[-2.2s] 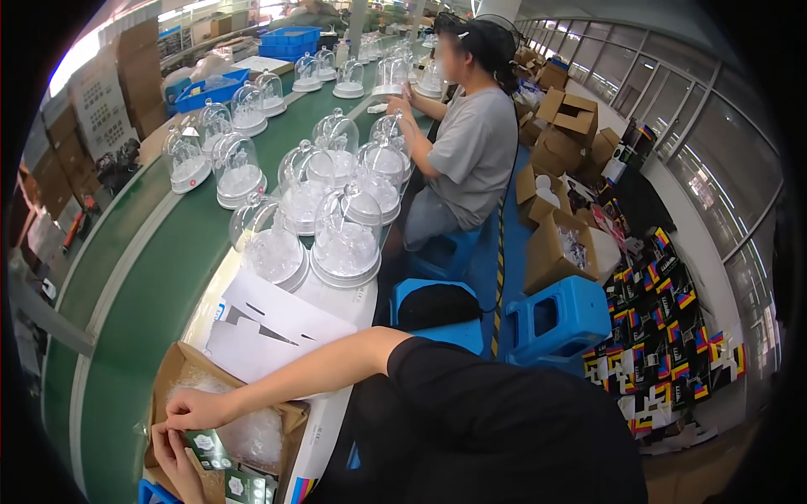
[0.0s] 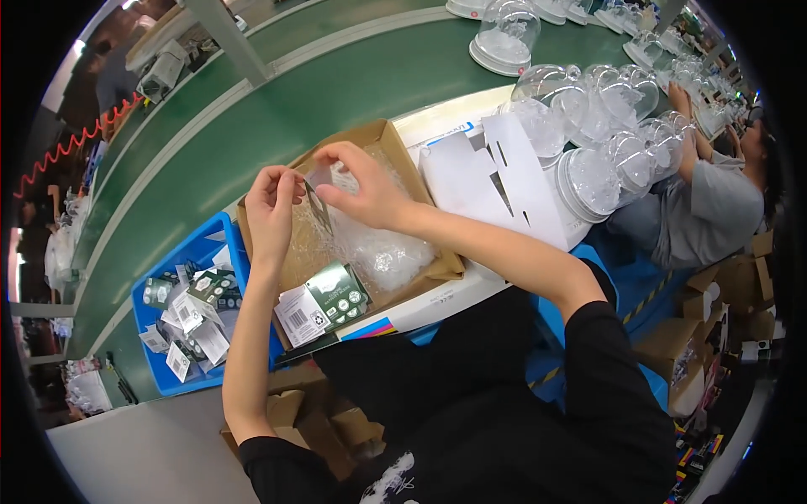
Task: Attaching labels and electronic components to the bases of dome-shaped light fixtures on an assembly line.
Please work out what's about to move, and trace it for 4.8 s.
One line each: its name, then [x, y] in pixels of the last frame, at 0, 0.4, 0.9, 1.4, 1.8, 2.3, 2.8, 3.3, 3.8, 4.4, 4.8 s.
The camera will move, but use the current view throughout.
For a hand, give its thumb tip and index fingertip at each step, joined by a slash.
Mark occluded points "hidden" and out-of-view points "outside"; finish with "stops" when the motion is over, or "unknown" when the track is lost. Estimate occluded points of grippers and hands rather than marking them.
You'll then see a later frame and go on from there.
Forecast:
green and white folded hang tag: [318, 207] [318, 197] [319, 198] [323, 193] [325, 195] [325, 206] [316, 201] [313, 198] [312, 213] [308, 224] [304, 223]
thin clear plastic tag fastener: hidden [293, 176] [298, 179] [308, 173] [316, 170] [315, 174] [315, 160] [314, 163] [312, 179] hidden hidden
left hand: [289, 174]/[296, 175] [279, 170]/[287, 173] [278, 171]/[291, 173] [289, 172]/[295, 158] [311, 184]/[309, 164] [316, 183]/[315, 174] [307, 178]/[306, 162] [299, 176]/[300, 165] [296, 187]/[296, 176] [304, 186]/[306, 180] [301, 182]/[304, 182]
right hand: [324, 187]/[321, 159] [322, 189]/[321, 163] [324, 184]/[322, 175] [324, 179]/[323, 172] [326, 175]/[323, 169] [324, 176]/[327, 163] [329, 162]/[328, 158] [329, 164]/[329, 164] [324, 175]/[325, 174] [324, 179]/[328, 176] [323, 182]/[328, 179]

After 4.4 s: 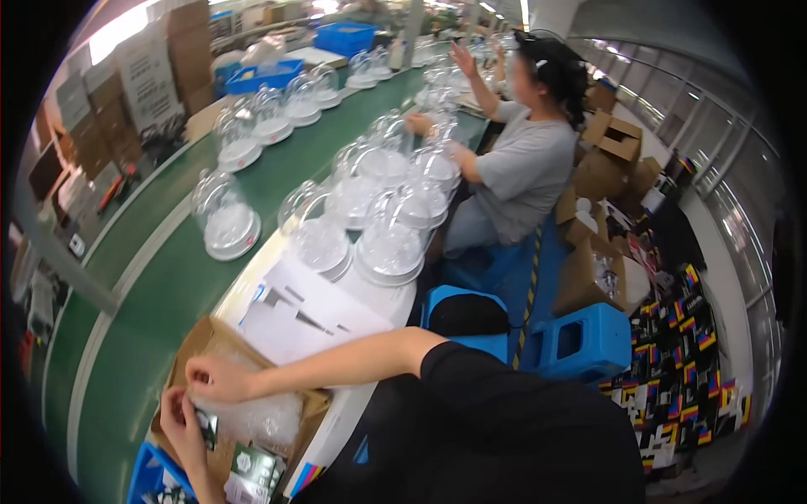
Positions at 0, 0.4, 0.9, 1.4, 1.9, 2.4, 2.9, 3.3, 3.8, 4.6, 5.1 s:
clear dome light with white base: [226, 217] [226, 217] [226, 217] [226, 217] [226, 217] [226, 217] [226, 217] [226, 217] [226, 217] [226, 217] [160, 298]
green and white folded hang tag: [206, 427] [207, 430] [206, 433] [202, 426] [202, 434] [203, 435] [202, 431] [192, 431] [138, 334] [129, 270] hidden
thin clear plastic tag fastener: hidden hidden hidden [191, 389] [191, 391] [192, 386] [193, 391] [178, 380] [151, 271] [157, 223] hidden
left hand: [184, 399]/[183, 393] [181, 396]/[183, 396] [179, 396]/[177, 397] [189, 397]/[185, 399] [192, 397]/[188, 398] [193, 395]/[192, 392] [194, 401]/[192, 397] [179, 389]/[175, 383] [149, 280]/[145, 271] [149, 233]/[146, 224] [155, 237]/[155, 229]
right hand: [193, 387]/[196, 383] [194, 390]/[197, 385] [196, 391]/[198, 386] [199, 390]/[203, 387] [200, 388]/[203, 387] [198, 379]/[200, 378] [200, 388]/[203, 385] [180, 369]/[185, 374] [153, 259]/[161, 260] [161, 226]/[172, 224] [158, 229]/[169, 227]

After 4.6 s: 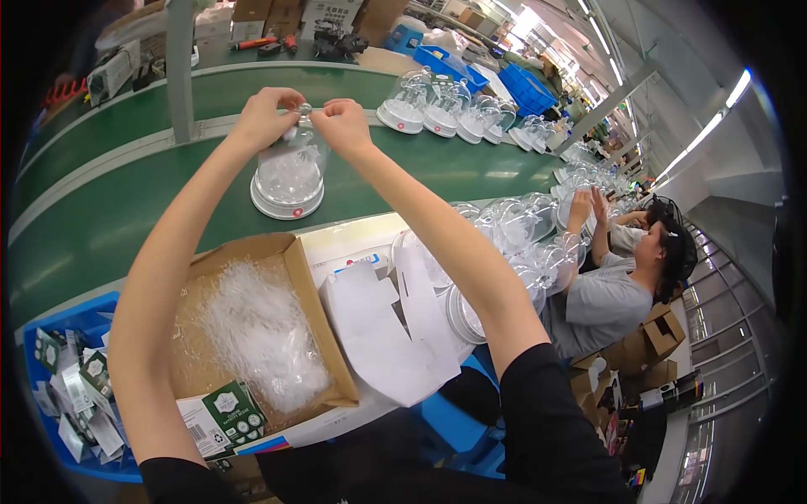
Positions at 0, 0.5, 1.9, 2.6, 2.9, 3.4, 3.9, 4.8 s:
clear dome light with white base: [289, 170] [276, 179] [281, 63] [252, 58] [283, 89] stops
green and white folded hang tag: [293, 131] hidden [303, 30] [259, 25] [259, 25] hidden hidden hidden
green and white folded hang tag: [221, 418] [221, 418] [221, 418] [221, 418] [221, 418] [221, 418] [219, 423] [211, 383]
left hand: [296, 111]/[298, 101] [300, 120]/[306, 114] [273, 43]/[270, 41] [237, 108]/[234, 98] [247, 285]/[252, 277] [185, 271]/[192, 269] [229, 405]/[217, 384] [197, 361]/[200, 330]
right hand: [310, 116]/[319, 124] [306, 117]/[314, 123] [484, 358]/[486, 348] [514, 387]/[515, 381] [501, 393]/[501, 388] [288, 370]/[279, 358] [252, 318]/[249, 302] [234, 304]/[243, 302]

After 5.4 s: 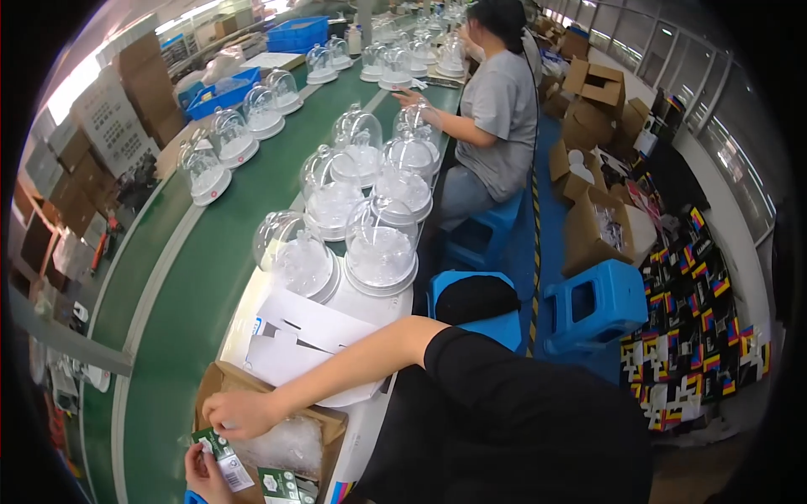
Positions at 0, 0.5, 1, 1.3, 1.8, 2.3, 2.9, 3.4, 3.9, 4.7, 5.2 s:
green and white folded hang tag: [222, 459] [222, 448] [214, 448] [220, 444] [216, 448] [211, 451] [211, 450] [217, 449] [222, 444] stops
left hand: [203, 451]/[192, 441] [213, 452]/[196, 440] [221, 460]/[197, 444] [234, 444]/[224, 435] [221, 446]/[199, 437] [212, 451]/[198, 441] [210, 454]/[196, 440] [217, 451]/[207, 444] [224, 451]/[220, 448] stops
right hand: [225, 431]/[227, 425] [221, 428]/[225, 422] [237, 445]/[237, 440] [255, 444]/[252, 438] [253, 445]/[250, 441] [230, 428]/[230, 423] [229, 424]/[221, 421] [222, 419]/[220, 417] [228, 427]/[227, 429] stops

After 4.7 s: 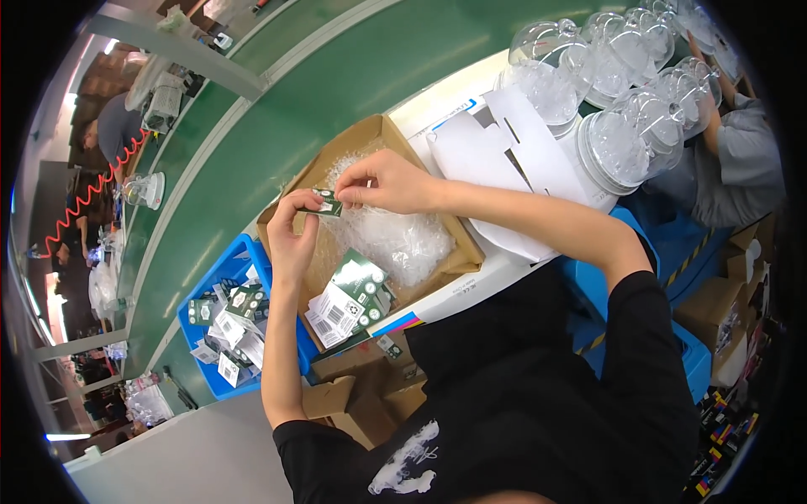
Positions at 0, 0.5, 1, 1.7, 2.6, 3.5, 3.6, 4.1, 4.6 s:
green and white folded hang tag: [323, 203] [321, 201] [329, 204] [325, 206] [319, 209] [337, 227] [338, 227] [339, 223] [353, 213]
thin clear plastic tag fastener: [335, 198] [335, 195] [338, 194] [339, 195] [333, 207] [336, 202] [339, 203] [345, 199] [359, 211]
left hand: [315, 213]/[315, 207] [312, 211]/[311, 206] [320, 211]/[320, 205] [320, 207]/[310, 193] [321, 209]/[319, 202] [329, 218]/[332, 209] [331, 217]/[335, 209] [331, 209]/[328, 203] [355, 220]/[348, 210]
right hand: [345, 197]/[342, 198] [345, 198]/[343, 198] [348, 195]/[342, 195] [348, 196]/[342, 196] [349, 208]/[345, 204] [351, 204]/[344, 202] [351, 204]/[344, 202] [353, 201]/[352, 199] [369, 209]/[367, 208]

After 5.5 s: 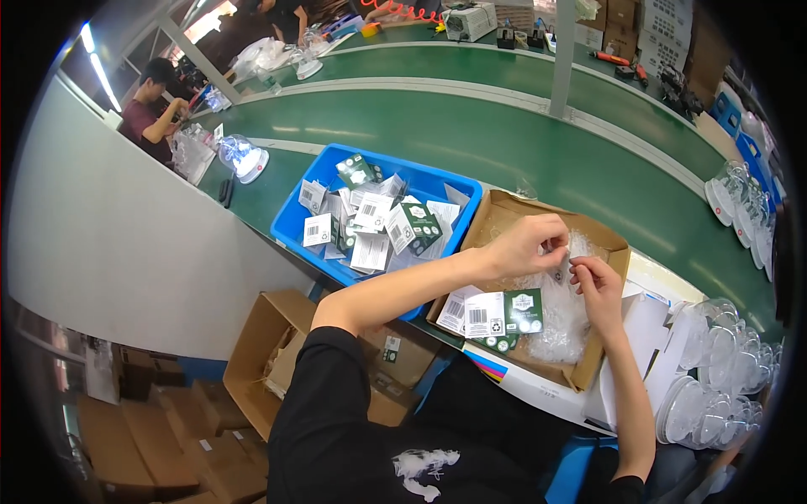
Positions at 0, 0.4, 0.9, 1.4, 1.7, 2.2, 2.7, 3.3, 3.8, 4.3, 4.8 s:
green and white folded hang tag: [561, 265] [563, 263] [566, 267] hidden hidden hidden hidden [516, 244] [402, 231] stops
thin clear plastic tag fastener: [569, 257] [579, 251] [572, 273] [566, 263] [563, 267] [566, 263] [571, 270] [503, 201] hidden hidden hidden
left hand: [562, 255]/[561, 246] [560, 264]/[557, 260] [567, 265]/[561, 267] [557, 262]/[559, 252] [556, 267]/[559, 254] [562, 266]/[572, 241] [567, 274]/[579, 249] [499, 202]/[506, 202] [252, 179]/[242, 178] [260, 196]/[247, 196] [274, 192]/[259, 193]
right hand: [581, 266]/[573, 261] [592, 261]/[583, 248] [579, 276]/[581, 266] [573, 268]/[567, 260] [571, 275]/[565, 266] [570, 271]/[566, 263] [576, 277]/[574, 270] [582, 273]/[579, 266] [465, 245]/[448, 228] [445, 159]/[428, 150] [304, 118]/[294, 113]

